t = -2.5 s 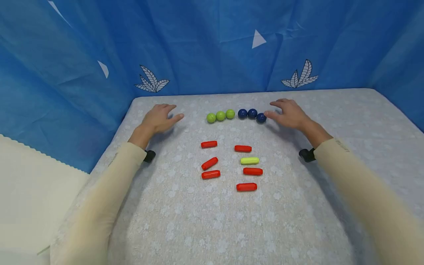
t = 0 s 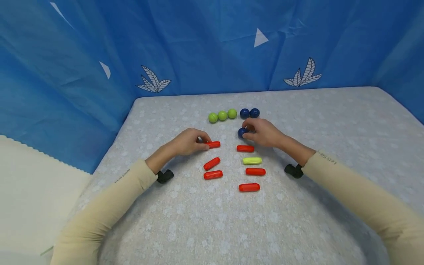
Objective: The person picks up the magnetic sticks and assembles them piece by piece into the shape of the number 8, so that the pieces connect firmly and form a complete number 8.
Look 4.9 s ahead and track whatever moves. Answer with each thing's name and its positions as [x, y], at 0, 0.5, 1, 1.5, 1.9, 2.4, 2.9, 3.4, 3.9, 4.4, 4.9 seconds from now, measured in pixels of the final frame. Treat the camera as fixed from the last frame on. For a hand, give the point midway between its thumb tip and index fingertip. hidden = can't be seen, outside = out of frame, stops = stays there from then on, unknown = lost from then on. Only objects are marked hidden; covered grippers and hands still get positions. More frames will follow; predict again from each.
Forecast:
red magnetic stick: [213, 145] [213, 145] [213, 145] [218, 139] [227, 133] [230, 134] stops
left hand: [209, 146] [210, 147] [210, 146] [216, 141] [224, 135] [228, 135] [229, 135] [221, 122] [210, 113] [213, 118] [214, 117]

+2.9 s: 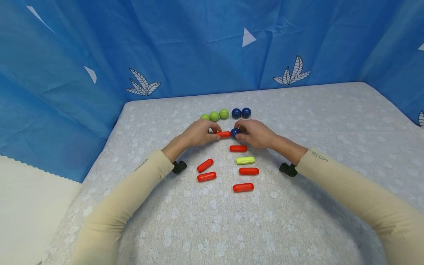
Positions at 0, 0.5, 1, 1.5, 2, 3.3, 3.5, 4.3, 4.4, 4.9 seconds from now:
lime green magnetic ball: [205, 117] [205, 117] [205, 117] [205, 121] [205, 120] [210, 135] stops
left hand: [221, 136] [212, 122] [201, 114] [204, 118] [205, 118] [210, 135] [210, 135] [211, 133] [210, 132] [208, 146]

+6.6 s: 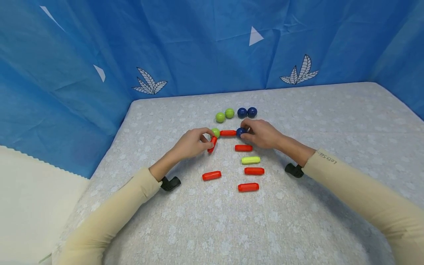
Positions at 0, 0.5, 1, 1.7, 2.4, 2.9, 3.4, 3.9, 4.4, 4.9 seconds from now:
lime green magnetic ball: [221, 118] [221, 118] [221, 118] [221, 118] [221, 118] [221, 118] [220, 118] [220, 119] [215, 115] [213, 129]
left hand: [214, 142] [215, 141] [215, 140] [214, 141] [213, 120] [218, 111] [220, 116] [222, 116] [215, 113] [213, 128]

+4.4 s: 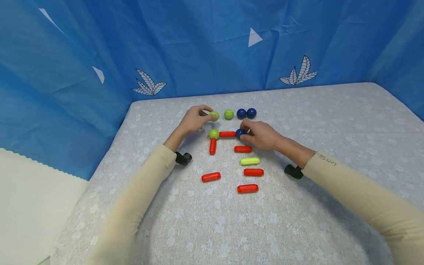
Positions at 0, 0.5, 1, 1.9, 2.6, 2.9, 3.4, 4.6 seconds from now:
lime green magnetic ball: [214, 116] [213, 130] [213, 153] [211, 157] stops
left hand: [215, 114] [212, 129] [213, 153] [212, 158] [217, 155] stops

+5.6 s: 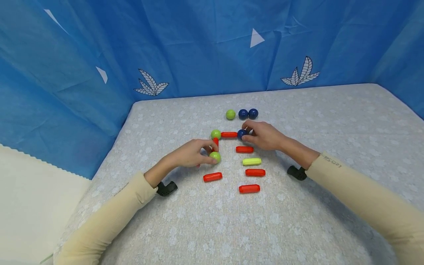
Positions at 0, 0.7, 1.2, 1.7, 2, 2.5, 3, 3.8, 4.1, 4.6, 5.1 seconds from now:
red magnetic stick: [244, 149] [244, 150] [244, 149] [239, 153] [232, 155] stops
right hand: [243, 134] [245, 153] [246, 152] [241, 154] [234, 157] [231, 159] [231, 159] [238, 142] [253, 120] [255, 111] [254, 111]

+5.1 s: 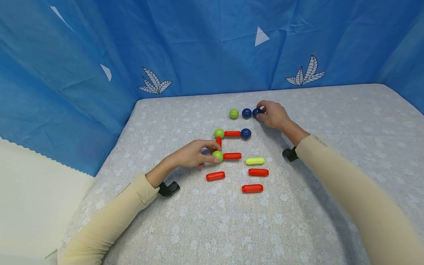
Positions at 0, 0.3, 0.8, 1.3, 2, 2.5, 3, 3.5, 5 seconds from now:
dark blue magnetic ball: [257, 113] [257, 113] [257, 125] [246, 150] [248, 156] stops
yellow-green magnetic stick: [255, 161] [255, 161] [255, 161] [255, 161] [255, 161] [255, 161] [257, 163] [262, 161] [256, 145]
right hand: [258, 111] [259, 111] [258, 125] [247, 152] [248, 157] [248, 157] [259, 164] [264, 161] [256, 145]

